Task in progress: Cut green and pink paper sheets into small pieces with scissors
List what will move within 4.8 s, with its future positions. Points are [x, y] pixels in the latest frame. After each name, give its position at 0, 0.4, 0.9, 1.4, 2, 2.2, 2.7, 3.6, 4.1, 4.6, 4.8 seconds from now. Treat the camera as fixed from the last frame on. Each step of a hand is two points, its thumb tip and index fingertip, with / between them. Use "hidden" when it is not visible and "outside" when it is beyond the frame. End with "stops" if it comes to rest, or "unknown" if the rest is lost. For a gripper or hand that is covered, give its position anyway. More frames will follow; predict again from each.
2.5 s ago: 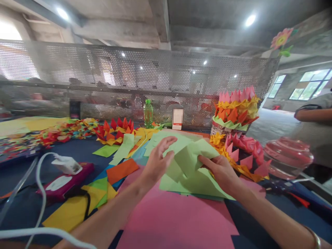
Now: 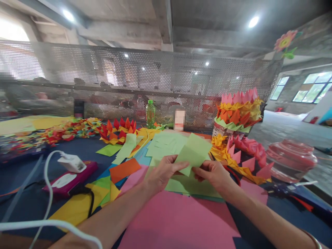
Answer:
small light green paper piece: [192, 154] [189, 159] [181, 150] [181, 151] [174, 147] [174, 150] [179, 158] stops
yellow-handled scissors: hidden [219, 167] [218, 172] [212, 153] [210, 166] [210, 167] [208, 172] stops
left hand: [191, 164]/[193, 163] [193, 162]/[195, 162] [184, 152]/[185, 155] [184, 152]/[184, 155] [177, 148]/[178, 150] [178, 151]/[179, 154] [181, 158]/[183, 160] stops

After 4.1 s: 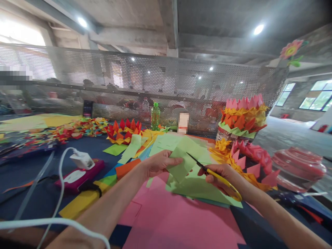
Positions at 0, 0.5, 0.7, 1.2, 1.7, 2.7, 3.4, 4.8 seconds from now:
small light green paper piece: [184, 160] [184, 160] [184, 162] [186, 168] [185, 172] [188, 182] [188, 182] [174, 159]
yellow-handled scissors: [214, 176] [212, 176] [213, 176] [213, 178] [213, 179] [213, 184] [212, 184] hidden
left hand: [185, 161]/[187, 163] [185, 161]/[188, 163] [186, 162]/[188, 164] [189, 168]/[191, 171] [188, 169]/[192, 171] [193, 179]/[199, 176] [193, 179]/[198, 176] [181, 152]/[178, 153]
right hand: [203, 176]/[204, 181] [206, 183]/[203, 179] [208, 184]/[203, 180] [205, 184]/[202, 182] [201, 182]/[204, 184] [204, 191]/[207, 189] [204, 192]/[206, 191] [208, 170]/[207, 170]

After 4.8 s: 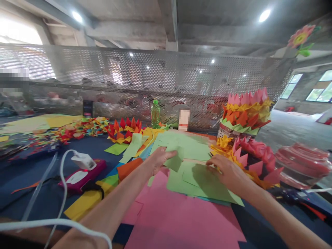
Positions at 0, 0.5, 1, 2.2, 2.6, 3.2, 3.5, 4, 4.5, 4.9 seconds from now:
small light green paper piece: [174, 158] [168, 148] [164, 147] hidden hidden [166, 142] stops
light green paper offcut: [194, 175] [185, 201] [184, 203] [177, 228] [176, 224] [190, 242] [177, 216] [141, 141] stops
large pink paper sheet: [186, 224] [186, 224] [186, 224] [186, 224] [186, 224] [186, 224] [186, 224] [186, 224] [186, 224] outside
left hand: [181, 151]/[178, 152] [175, 147]/[172, 144] [168, 147]/[166, 143] unknown
right hand: [209, 168]/[208, 168] [194, 196]/[194, 196] [192, 196]/[186, 195] [190, 217]/[176, 216] [189, 218]/[181, 221] [187, 216]/[180, 206] [187, 213]/[182, 181] outside/[177, 220] [191, 206]/[191, 195] [205, 193]/[192, 187]

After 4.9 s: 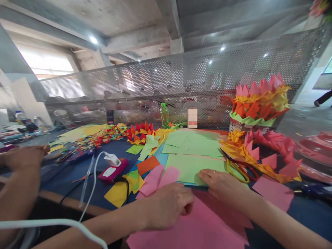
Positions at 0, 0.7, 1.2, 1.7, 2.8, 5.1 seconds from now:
large light green paper sheet: [197, 169] [197, 169] [195, 161] [197, 161] [192, 165] [186, 187]
large pink paper sheet: [195, 228] [205, 246] [206, 243] [198, 209] [216, 211] [216, 211]
stack of blue and peach paper sheets: [191, 185] [191, 185] [182, 166] [184, 162] [181, 164] [181, 164]
left hand: [188, 215]/[188, 219] outside [196, 238]/[200, 245] [186, 182]/[193, 183] [188, 164]/[190, 165] unknown
right hand: [213, 185]/[201, 180] [209, 192]/[198, 182] [206, 171]/[206, 176] [207, 172]/[206, 177] [204, 183]/[203, 176] [209, 184]/[200, 185]

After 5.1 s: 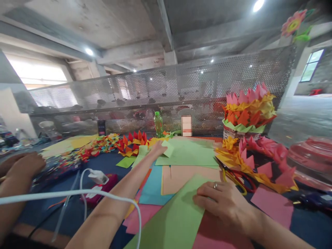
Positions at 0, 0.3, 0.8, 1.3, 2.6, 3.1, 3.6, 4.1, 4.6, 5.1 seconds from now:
large light green paper sheet: [174, 218] [177, 213] [177, 214] [179, 209] [186, 191] [187, 186] [184, 196] [193, 196] [191, 187] [194, 185]
right hand: [205, 202]/[196, 203] [205, 200]/[195, 201] [203, 198]/[194, 196] [203, 197]/[194, 196] [220, 173]/[211, 165] [219, 173]/[206, 171] [206, 199]/[208, 197] [211, 173]/[211, 165] [218, 168]/[217, 169] [224, 163]/[218, 163]

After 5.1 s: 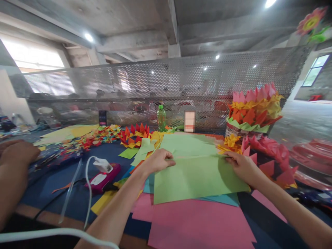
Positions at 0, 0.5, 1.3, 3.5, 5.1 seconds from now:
small light green paper piece: hidden hidden hidden [167, 156] [164, 170]
large light green paper sheet: [196, 178] [200, 152] [198, 143] [194, 146] [194, 146]
left hand: [175, 163]/[170, 166] [174, 149]/[173, 149] [175, 162]/[164, 145] [167, 166]/[162, 151] [157, 141]/[158, 139]
right hand: [228, 159]/[221, 158] [230, 152]/[228, 151] [224, 143]/[226, 144] [168, 155]/[170, 154] [165, 169]/[168, 166]

